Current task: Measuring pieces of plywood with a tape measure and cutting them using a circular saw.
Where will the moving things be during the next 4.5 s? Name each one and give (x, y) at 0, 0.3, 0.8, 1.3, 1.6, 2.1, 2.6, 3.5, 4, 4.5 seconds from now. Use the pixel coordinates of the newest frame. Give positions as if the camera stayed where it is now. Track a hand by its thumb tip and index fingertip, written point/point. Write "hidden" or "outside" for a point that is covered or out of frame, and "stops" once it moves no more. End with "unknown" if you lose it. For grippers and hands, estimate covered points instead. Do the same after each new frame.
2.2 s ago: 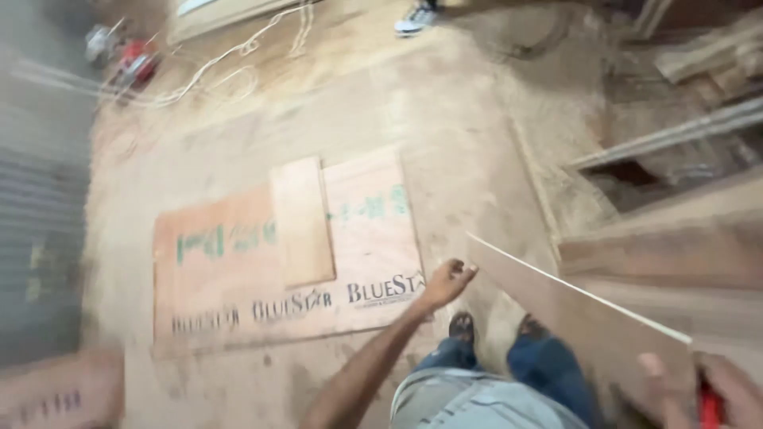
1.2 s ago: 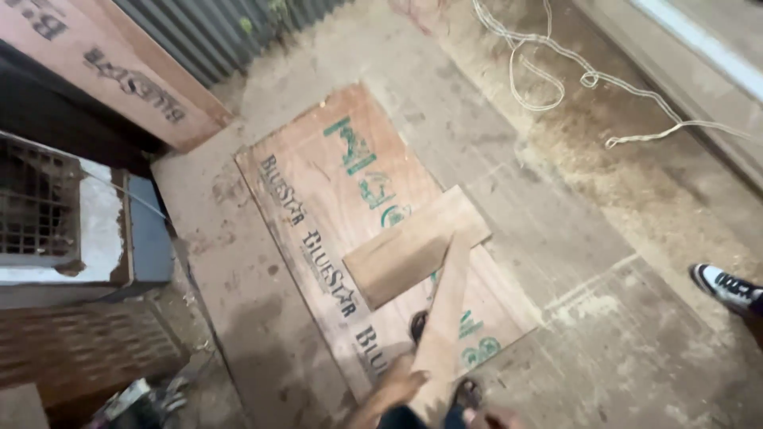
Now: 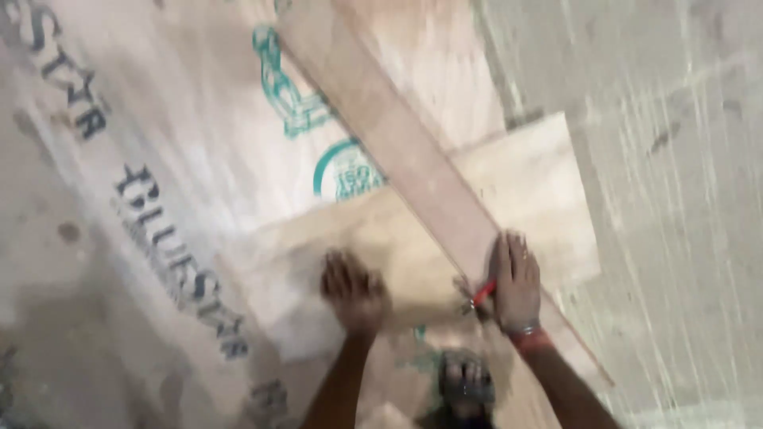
long narrow plywood strip: (429, 191) (430, 185) (433, 165) (431, 176) (414, 163) stops
wide rectangular plywood board: (417, 238) (417, 238) (417, 238) (417, 238) (416, 248) (429, 223) (436, 234) (443, 232) stops
red pen: (480, 296) (476, 292) (473, 256) (497, 332) (562, 262) (575, 247) (587, 233) (507, 314) (585, 224) hidden
left hand: (374, 270)/(346, 249) (373, 270)/(346, 249) (381, 267)/(355, 248) (409, 257)/(387, 238) (291, 275)/(267, 280) (307, 277)/(284, 278) (314, 284)/(285, 281) (295, 289)/(258, 284) (631, 124)/(633, 79) (743, 72)/(740, 22)
right hand: (465, 280)/(507, 232) (467, 274)/(505, 231) (466, 258)/(499, 225) (477, 332)/(527, 300) (553, 253)/(604, 233) (584, 204)/(610, 215) (574, 225)/(614, 206) (508, 303)/(525, 280) (571, 203)/(607, 185) unknown

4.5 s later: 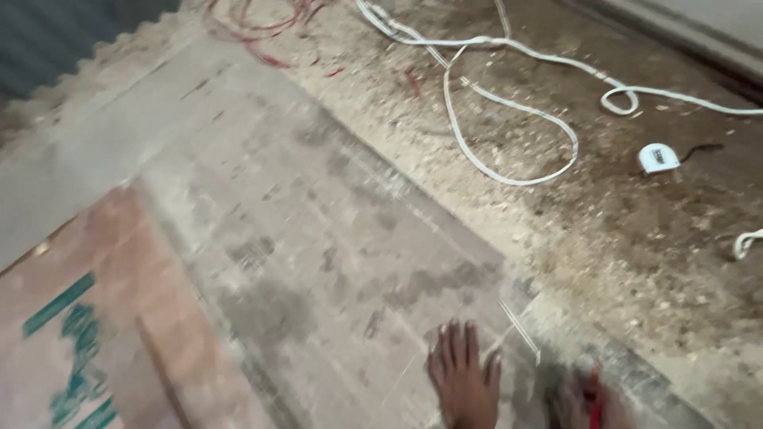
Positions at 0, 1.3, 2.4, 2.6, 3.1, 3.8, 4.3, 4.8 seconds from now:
long narrow plywood strip: (179, 381) (179, 381) (179, 381) (179, 381) outside outside stops
white and orange tape measure: (658, 157) outside outside outside outside outside outside outside
left hand: (499, 360)/(469, 326) outside/(397, 424) outside outside outside outside outside outside

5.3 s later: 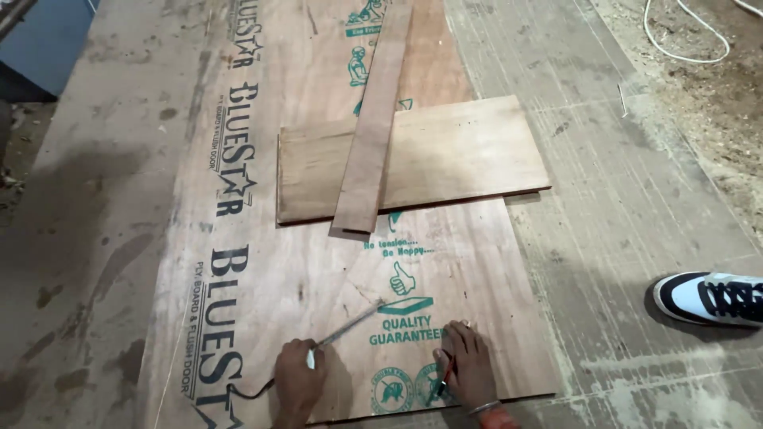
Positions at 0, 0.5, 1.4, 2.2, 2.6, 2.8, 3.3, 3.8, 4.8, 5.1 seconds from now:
white and orange tape measure: (310, 357) (314, 363) (314, 364) (350, 358) stops
left hand: (317, 347)/(312, 344) (322, 354)/(318, 351) (322, 351)/(314, 349) (359, 350)/(356, 349) (358, 349)/(355, 348) (361, 352)/(357, 351) stops

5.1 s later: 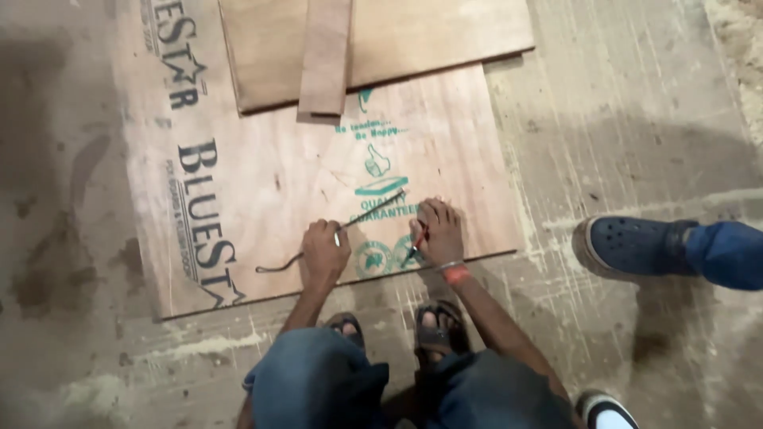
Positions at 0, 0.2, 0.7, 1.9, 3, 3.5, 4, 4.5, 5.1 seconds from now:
red pen: (417, 242) (412, 244) (417, 243) (394, 259) (420, 249) (388, 256) (366, 255) stops
white and orange tape measure: (335, 237) (333, 235) (335, 239) (385, 251) (410, 248) (381, 252) (361, 251) stops
left hand: (342, 230)/(337, 231) (341, 228)/(337, 229) (342, 230)/(338, 231) (352, 242)/(352, 241) (210, 273)/(215, 283) (203, 275)/(209, 286) stops
right hand: (413, 223)/(422, 203) (411, 222)/(420, 202) (413, 224)/(422, 204) (378, 256)/(376, 242) (402, 247)/(411, 240) (371, 251)/(382, 246) (350, 251)/(363, 246) stops

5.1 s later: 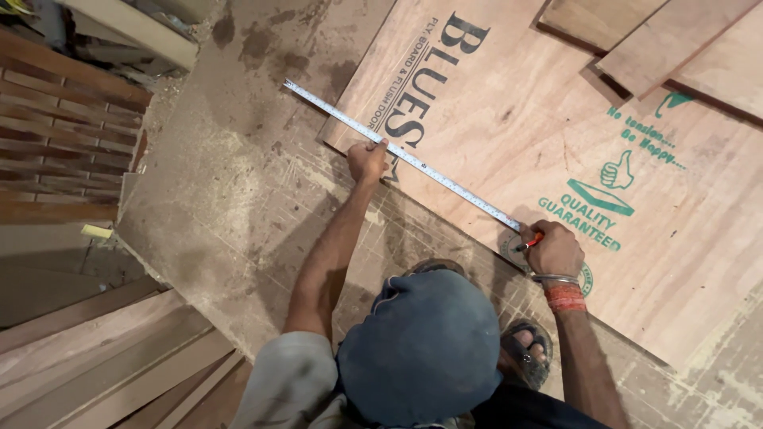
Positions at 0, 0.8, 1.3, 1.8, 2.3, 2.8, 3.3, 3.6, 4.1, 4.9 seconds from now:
red pen: (531, 242) (736, 382) (750, 393) (665, 349) (624, 318) (615, 310) (650, 339) (733, 387) (738, 394) (651, 335)
white and orange tape measure: (532, 235) (761, 379) outside (660, 325) (621, 303) (612, 296) (651, 325) (749, 382) (758, 386) (645, 321)
right hand: (522, 225)/(533, 232) (731, 359)/(734, 364) (747, 369)/(758, 380) (650, 330)/(659, 329) (616, 296)/(626, 303) (604, 285)/(614, 294) (653, 322)/(658, 324) (736, 369)/(744, 378) (737, 370)/(747, 379) (641, 316)/(650, 322)

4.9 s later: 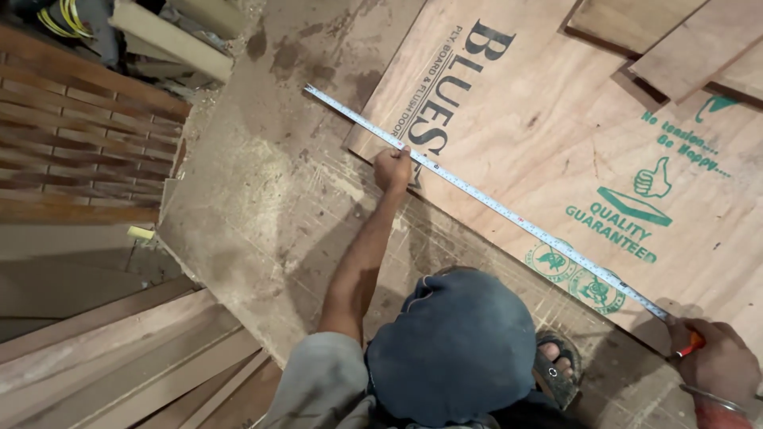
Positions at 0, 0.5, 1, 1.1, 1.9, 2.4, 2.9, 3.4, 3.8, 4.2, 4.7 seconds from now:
red pen: (689, 346) (704, 354) outside outside (761, 390) (743, 380) (748, 376) stops
white and orange tape measure: (682, 330) (693, 336) outside outside outside outside stops
right hand: (678, 325)/(689, 333) (685, 327)/(699, 335) outside outside (751, 365)/outside (750, 369)/(748, 358) (748, 374)/(749, 364) (744, 373)/(747, 364) (742, 373)/(745, 362) stops

